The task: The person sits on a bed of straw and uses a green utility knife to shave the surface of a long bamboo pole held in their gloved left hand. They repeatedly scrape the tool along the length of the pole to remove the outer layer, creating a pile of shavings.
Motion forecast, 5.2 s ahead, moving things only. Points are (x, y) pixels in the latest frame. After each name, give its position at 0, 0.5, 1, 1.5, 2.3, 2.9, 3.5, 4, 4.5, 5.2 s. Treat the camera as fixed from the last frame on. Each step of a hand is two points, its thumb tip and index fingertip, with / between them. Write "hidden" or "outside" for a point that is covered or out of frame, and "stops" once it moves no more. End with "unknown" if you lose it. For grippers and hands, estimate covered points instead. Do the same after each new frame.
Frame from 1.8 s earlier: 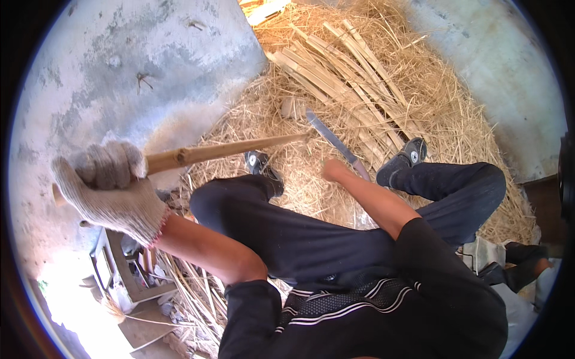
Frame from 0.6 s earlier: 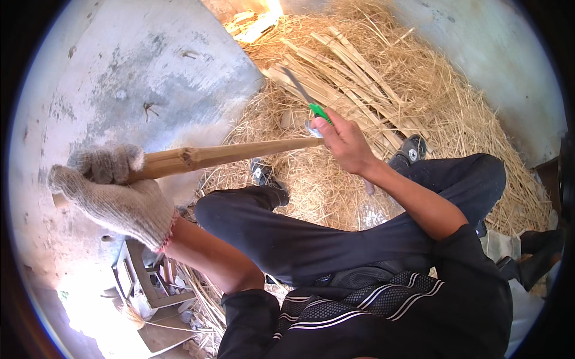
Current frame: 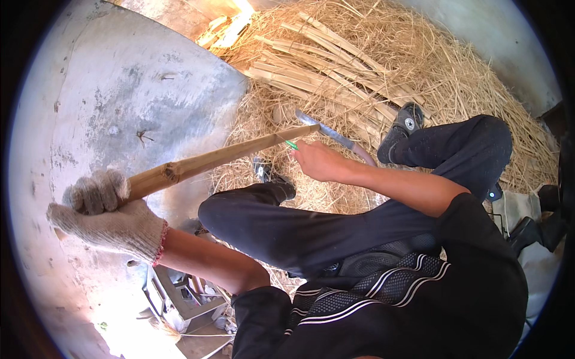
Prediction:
long split bamboo pole: (198, 164) (198, 167) (191, 162) (192, 178) (192, 179) (189, 175) (194, 171) (196, 162) (199, 156) (174, 178)
green utility knife: (293, 145) (270, 154) (305, 137) (277, 154) (274, 156) (269, 149) (296, 143) (316, 138) (341, 136) (243, 169)
left hand: (51, 208)/(90, 217) (60, 210)/(90, 215) (60, 208)/(91, 209) (69, 228)/(94, 218) (73, 219)/(99, 228) (75, 207)/(95, 216) (70, 200)/(94, 218) (67, 182)/(89, 204) (66, 174)/(88, 202) (71, 208)/(97, 224)
right hand: (288, 154)/(293, 151) (279, 155)/(283, 158) (297, 144)/(303, 147) (282, 157)/(287, 158) (278, 160)/(285, 155) (274, 154)/(280, 152) (294, 147)/(301, 145) (313, 144)/(321, 142) (341, 137)/(348, 138) (244, 178)/(255, 172)

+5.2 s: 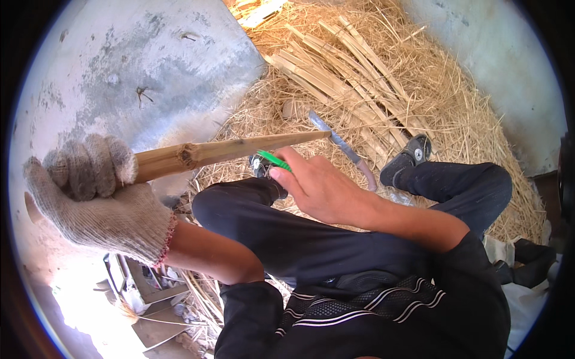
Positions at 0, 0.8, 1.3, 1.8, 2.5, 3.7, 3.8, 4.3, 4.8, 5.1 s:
long split bamboo pole: (205, 153) (214, 198) (216, 196) (209, 191) (216, 193) (197, 184) (195, 185) (207, 198) (204, 202) (207, 186)
green utility knife: (275, 161) (292, 184) (298, 176) (344, 146) (370, 163) (265, 182) (249, 204) (270, 198) (281, 208) (282, 188)
left hand: (39, 165)/(72, 200) (66, 289)/(97, 276) (69, 280)/(100, 273) (70, 266)/(91, 263) (67, 242)/(89, 251) (57, 226)/(87, 247) (59, 232)/(88, 250) (68, 265)/(97, 270) (63, 249)/(92, 263) (55, 222)/(87, 251)
right hand: (276, 172)/(285, 168) (293, 201)/(303, 193) (303, 193)/(312, 184) (348, 158)/(355, 160) (364, 166)/(367, 163) (269, 194)/(278, 189) (254, 219)/(266, 210) (274, 213)/(286, 205) (285, 223)/(298, 212) (285, 199)/(296, 191)

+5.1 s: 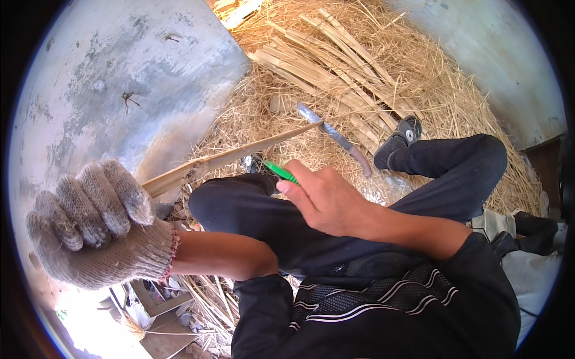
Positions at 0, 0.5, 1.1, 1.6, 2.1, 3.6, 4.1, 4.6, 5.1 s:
long split bamboo pole: (207, 164) (210, 171) (219, 175) (211, 167) (204, 177) (209, 152) (201, 166) (213, 160) (205, 168)
green utility knife: (281, 172) (264, 184) (272, 186) (300, 180) (300, 146) (359, 128) (331, 132) (311, 132) (324, 128)
left hand: (41, 214)/(77, 248) (43, 232)/(83, 265) (57, 262)/(89, 276) (46, 236)/(84, 265) (37, 226)/(77, 251) (48, 197)/(64, 200) (49, 213)/(42, 213) (44, 214)/(70, 231) (47, 209)/(83, 242)
right hand: (286, 183)/(295, 175) (272, 201)/(288, 195) (278, 202)/(294, 199) (301, 189)/(310, 185) (312, 156)/(316, 155) (353, 135)/(357, 137) (331, 134)/(337, 134) (310, 135)/(310, 131) (326, 131)/(333, 128)

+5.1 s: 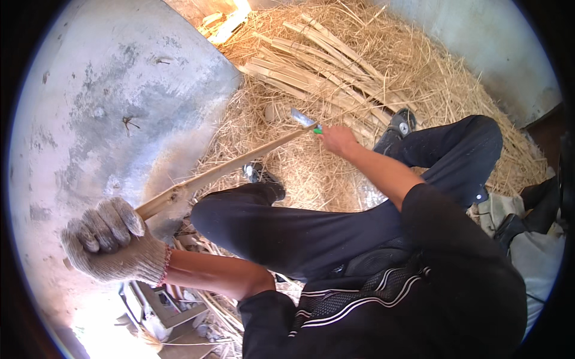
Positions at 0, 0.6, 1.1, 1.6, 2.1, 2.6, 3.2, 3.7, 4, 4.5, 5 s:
long split bamboo pole: (198, 181) (196, 173) (200, 177) (196, 186) (196, 184) (195, 179) (244, 213) (250, 211) (245, 212) (216, 241) (241, 226)
green utility knife: (318, 131) (332, 116) (312, 118) (336, 109) (308, 106) (282, 114) (271, 194) (291, 177) (272, 177) (345, 161) (302, 164)
left hand: (66, 224)/(98, 250) (60, 209)/(91, 239) (64, 221)/(93, 245) (73, 226)/(93, 242) (69, 222)/(98, 254) (57, 224)/(99, 257) (76, 293)/(153, 308) (75, 295)/(154, 319) (69, 280)/(146, 307) (58, 237)/(116, 272) (72, 262)/(136, 287)
right hand: (320, 134)/(327, 130) (323, 122)/(336, 128) (303, 126)/(306, 128) (329, 111)/(337, 120) (302, 115)/(305, 118) (281, 125)/(283, 116) (284, 214)/(288, 194) (292, 193)/(292, 179) (282, 193)/(287, 177) (337, 162)/(336, 152) (299, 180)/(307, 173)

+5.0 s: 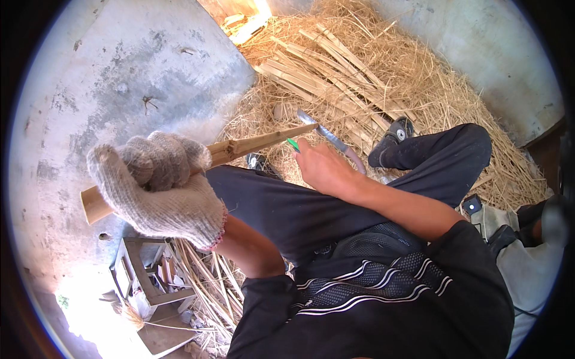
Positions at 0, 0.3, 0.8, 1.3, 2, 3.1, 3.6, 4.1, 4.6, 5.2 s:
long split bamboo pole: (235, 148) (233, 147) (227, 148) (220, 147) (216, 148) (212, 146) (214, 135) (216, 119) (205, 132) (199, 139)
green utility knife: (294, 145) (300, 145) (272, 152) (312, 141) (295, 141) (302, 127) (283, 141) (307, 129) (282, 138) (274, 140)
left hand: (103, 148)/(144, 185) (99, 159)/(141, 203) (96, 164)/(136, 205) (92, 168)/(129, 203) (89, 172)/(124, 201) (88, 162)/(117, 191) (87, 143)/(113, 177) (92, 121)/(109, 154) (85, 139)/(112, 163) (85, 149)/(113, 175)
right hand: (290, 158)/(298, 155) (295, 155)/(302, 151) (282, 158)/(288, 153) (304, 151)/(310, 149) (293, 153)/(297, 149) (309, 144)/(310, 138) (289, 146)/(296, 145) (300, 138)/(306, 137) (287, 144)/(293, 140) (282, 144)/(284, 138)

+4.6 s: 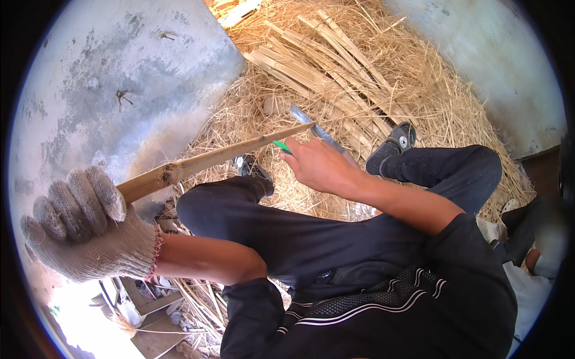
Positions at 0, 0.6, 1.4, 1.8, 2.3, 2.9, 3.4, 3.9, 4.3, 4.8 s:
long split bamboo pole: (187, 167) (179, 176) (180, 168) (183, 167) (182, 178) (186, 173) (185, 173) (172, 178) (179, 176) (185, 174)
green utility knife: (282, 146) (271, 147) (316, 129) (290, 144) (266, 161) (281, 147) (283, 148) (308, 137) (273, 141) (271, 142)
left hand: (28, 211)/(66, 242) (33, 218)/(74, 249) (37, 210)/(72, 239) (38, 208)/(71, 243) (36, 224)/(73, 255) (39, 221)/(72, 250) (43, 219)/(73, 248) (46, 214)/(74, 241) (44, 223)/(74, 247) (44, 216)/(75, 244)
right hand: (288, 156)/(295, 148) (281, 154)/(282, 144) (313, 140)/(320, 138) (283, 155)/(291, 152) (273, 168)/(282, 163) (278, 159)/(287, 155) (281, 157)/(289, 153) (306, 146)/(311, 144) (272, 153)/(281, 150) (272, 151)/(275, 140)

